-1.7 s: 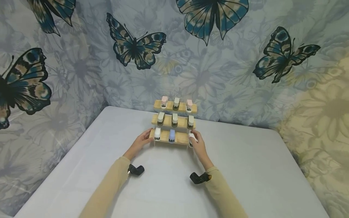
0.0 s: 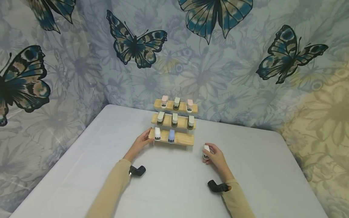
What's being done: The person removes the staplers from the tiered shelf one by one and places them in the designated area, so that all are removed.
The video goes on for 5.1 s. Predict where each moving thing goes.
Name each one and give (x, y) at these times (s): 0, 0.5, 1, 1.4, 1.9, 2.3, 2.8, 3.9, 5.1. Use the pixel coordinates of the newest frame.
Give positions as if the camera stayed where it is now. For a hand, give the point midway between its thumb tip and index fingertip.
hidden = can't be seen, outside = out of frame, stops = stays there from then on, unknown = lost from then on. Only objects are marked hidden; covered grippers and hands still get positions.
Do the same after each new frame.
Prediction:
right hand: (209, 147) (208, 148) (209, 149) (211, 150) (212, 150) (214, 150) (218, 147) (189, 143) (175, 133)

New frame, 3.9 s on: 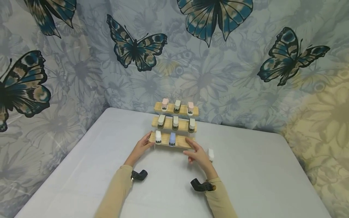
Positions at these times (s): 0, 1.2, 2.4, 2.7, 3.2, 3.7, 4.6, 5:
blue mini stapler: (172, 139) (172, 139) (176, 140) (178, 142) (182, 145) (186, 147) (195, 149) (205, 149)
right hand: (190, 145) (176, 136) (180, 139) (183, 140) (186, 144) (190, 146) (200, 148) (211, 148)

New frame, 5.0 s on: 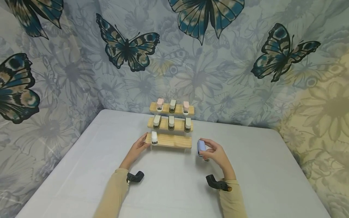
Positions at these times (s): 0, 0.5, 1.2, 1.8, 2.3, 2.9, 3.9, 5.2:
blue mini stapler: (202, 147) (211, 147) (221, 151) (221, 154) stops
right hand: (207, 147) (217, 146) (226, 150) (227, 153) stops

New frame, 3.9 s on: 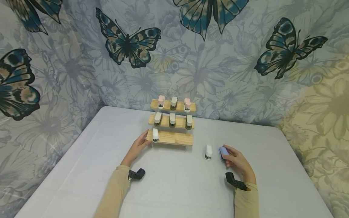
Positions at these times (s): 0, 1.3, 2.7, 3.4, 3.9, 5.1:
right hand: (228, 152) (228, 152) (222, 137) (202, 138) (190, 142) (166, 143)

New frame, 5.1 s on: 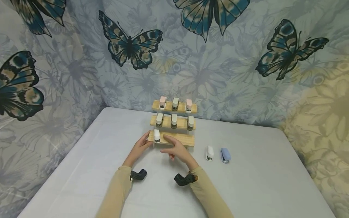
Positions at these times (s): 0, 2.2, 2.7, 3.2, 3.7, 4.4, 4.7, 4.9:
white mini stapler: (157, 136) (159, 136) (163, 139) (170, 141) (176, 145) (183, 146) (189, 144) (190, 144)
right hand: (167, 143) (162, 136) (166, 138) (174, 140) (180, 144) (187, 145) (193, 143) (195, 144)

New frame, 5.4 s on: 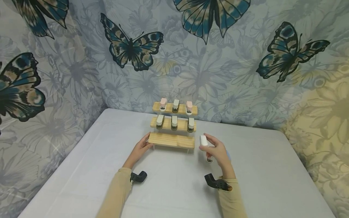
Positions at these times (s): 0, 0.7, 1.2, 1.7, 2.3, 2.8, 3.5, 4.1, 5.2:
white mini stapler: (203, 142) (228, 147) (234, 152) (236, 155) (239, 158) stops
right hand: (209, 142) (234, 147) (240, 151) (242, 154) (244, 156) (244, 156) (244, 156) (245, 156) (248, 148)

